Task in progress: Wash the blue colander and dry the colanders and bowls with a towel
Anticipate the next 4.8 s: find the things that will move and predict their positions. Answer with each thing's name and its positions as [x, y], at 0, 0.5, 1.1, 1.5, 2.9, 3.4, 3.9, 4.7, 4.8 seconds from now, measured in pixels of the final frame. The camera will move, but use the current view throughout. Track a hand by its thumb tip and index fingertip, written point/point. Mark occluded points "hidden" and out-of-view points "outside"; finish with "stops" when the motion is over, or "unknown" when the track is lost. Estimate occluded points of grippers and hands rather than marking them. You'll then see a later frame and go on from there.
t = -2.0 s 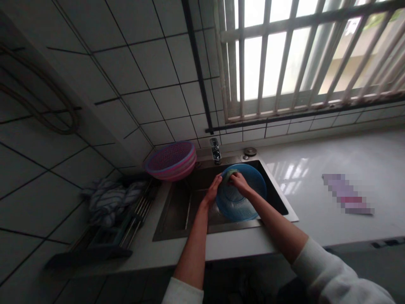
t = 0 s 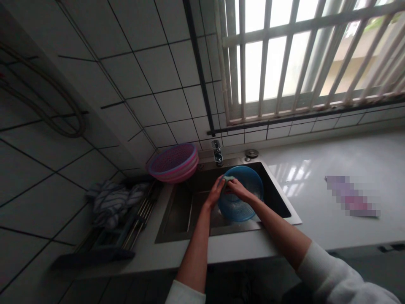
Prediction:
green scouring sponge: [228, 180] [227, 180] [228, 181] [223, 193] [233, 176] [233, 178] [237, 175] [224, 189] [228, 180]
right hand: [226, 181]/[224, 182] [227, 181]/[224, 181] [227, 185]/[228, 188] [222, 195]/[222, 196] [229, 182]/[228, 183] [230, 185]/[228, 184] [231, 177]/[231, 179] [223, 192]/[223, 193] [227, 185]/[227, 186]

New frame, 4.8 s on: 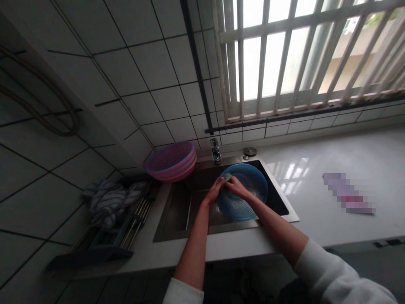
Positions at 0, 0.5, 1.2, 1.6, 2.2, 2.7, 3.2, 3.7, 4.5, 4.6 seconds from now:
green scouring sponge: [227, 178] [223, 186] [228, 177] [235, 172] [230, 176] [229, 178] [236, 172] [235, 173] [223, 195] [229, 178]
right hand: [225, 183]/[225, 184] [225, 189]/[224, 189] [225, 184]/[224, 185] [233, 172]/[233, 176] [227, 181]/[228, 182] [228, 183]/[228, 184] [231, 175]/[232, 178] [229, 178]/[229, 179] [224, 197]/[224, 198] [228, 182]/[228, 183]

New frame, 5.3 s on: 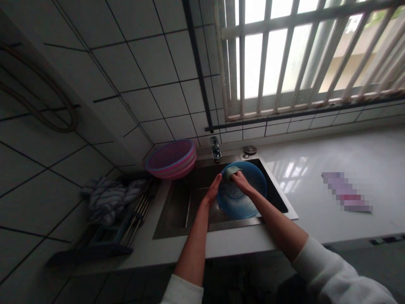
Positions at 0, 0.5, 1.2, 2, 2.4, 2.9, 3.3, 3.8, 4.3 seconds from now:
green scouring sponge: [231, 172] [234, 171] [221, 191] [231, 174] [225, 179] [220, 190] [228, 177] [228, 179] [232, 172]
right hand: [229, 176]/[229, 178] [231, 175]/[231, 175] [224, 197]/[222, 196] [229, 177]/[228, 176] [228, 177]/[227, 177] [221, 193]/[221, 193] [226, 185]/[224, 185] [224, 186]/[222, 186] [229, 178]/[227, 179]

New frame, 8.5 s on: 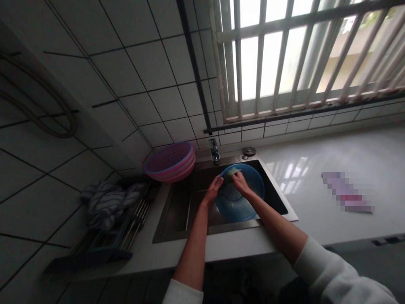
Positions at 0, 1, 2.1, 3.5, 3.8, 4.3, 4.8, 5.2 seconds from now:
green scouring sponge: [230, 174] [231, 174] [229, 174] [220, 190] [233, 172] [232, 173] stops
right hand: [227, 176]/[226, 178] [229, 174]/[228, 175] [228, 178]/[227, 179] [218, 189]/[219, 190] [227, 175]/[226, 176] [229, 174]/[227, 175] [227, 180]/[226, 181] [227, 176]/[226, 177]

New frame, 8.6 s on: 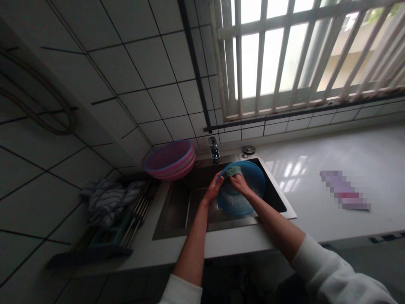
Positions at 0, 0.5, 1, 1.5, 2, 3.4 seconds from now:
green scouring sponge: [234, 171] [231, 173] [234, 171] [229, 174] [221, 184] [225, 176]
right hand: [229, 177]/[226, 177] [225, 179]/[223, 178] [228, 173]/[227, 174] [226, 177]/[226, 178] [220, 187]/[220, 187] [224, 183]/[223, 182]

